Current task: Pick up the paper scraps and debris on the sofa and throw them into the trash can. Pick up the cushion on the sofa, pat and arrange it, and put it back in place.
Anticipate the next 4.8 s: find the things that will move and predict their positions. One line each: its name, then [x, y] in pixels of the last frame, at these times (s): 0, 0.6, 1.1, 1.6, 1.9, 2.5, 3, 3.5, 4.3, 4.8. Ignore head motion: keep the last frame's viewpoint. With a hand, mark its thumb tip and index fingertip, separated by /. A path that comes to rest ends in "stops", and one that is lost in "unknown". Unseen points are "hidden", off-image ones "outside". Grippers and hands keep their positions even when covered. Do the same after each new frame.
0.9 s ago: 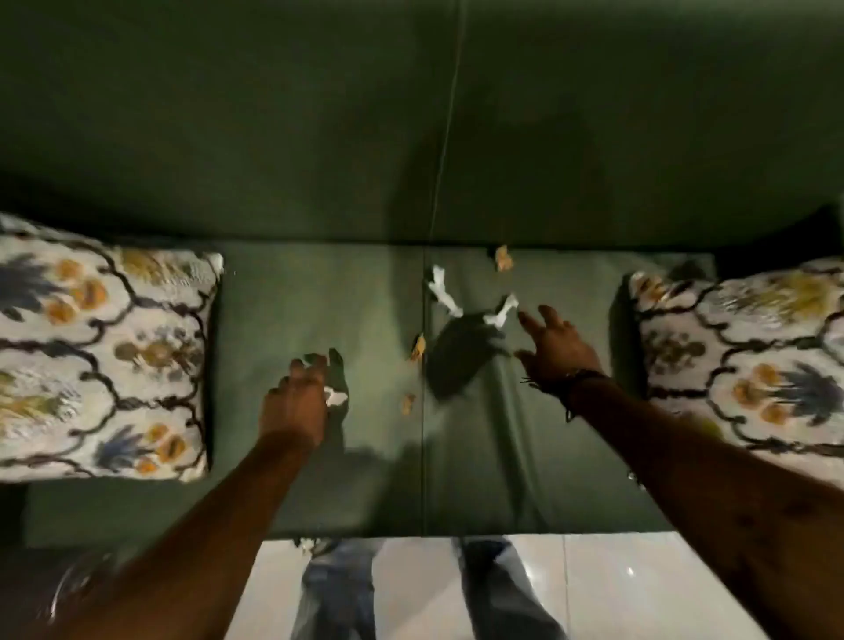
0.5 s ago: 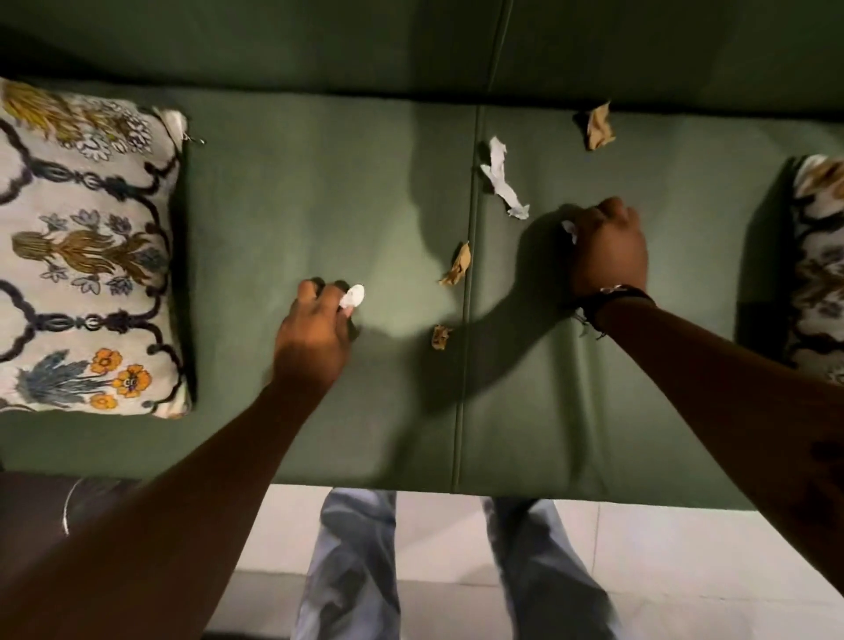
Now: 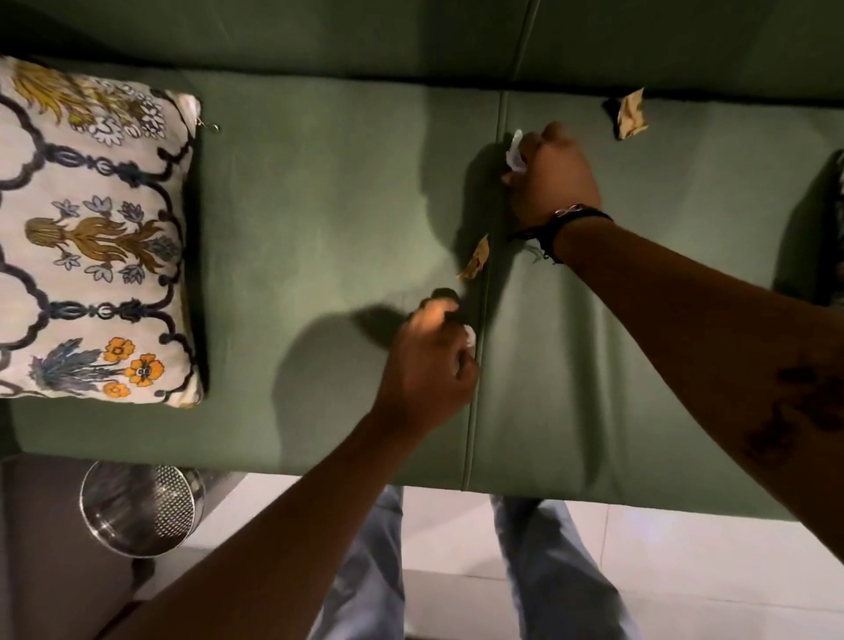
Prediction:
small crumpled white paper scrap: [468, 338] [427, 364] [197, 521] hidden hidden hidden hidden hidden hidden hidden
long white paper strip: [516, 153] [459, 285] [230, 501] hidden hidden hidden hidden hidden hidden hidden
tiny brown paper scrap: [427, 306] [424, 354] [183, 527] hidden hidden hidden hidden hidden hidden hidden
wide crumpled brown paper scrap: [630, 113] [630, 113] [630, 113] [630, 113] [630, 113] [625, 111] [271, 431] [110, 512] hidden hidden
floral patterned cushion: [86, 238] [86, 238] [86, 238] [86, 238] [86, 238] [86, 238] [86, 238] [86, 238] [45, 158] outside
left hand: [462, 347]/[460, 349] [412, 366]/[414, 371] [201, 526]/[194, 537] [93, 554]/[103, 542] [262, 447]/[246, 412] [456, 343]/[394, 265] [285, 463]/[221, 440] [60, 555]/[20, 561] outside outside
right hand: [513, 172]/[523, 144] [468, 278]/[468, 273] [257, 493]/[240, 502] [146, 524]/[137, 514] [302, 391]/[288, 376] [629, 107]/[643, 108] [275, 436]/[272, 440] [116, 513]/[116, 503] [19, 143]/[12, 89] [203, 134]/[305, 37]

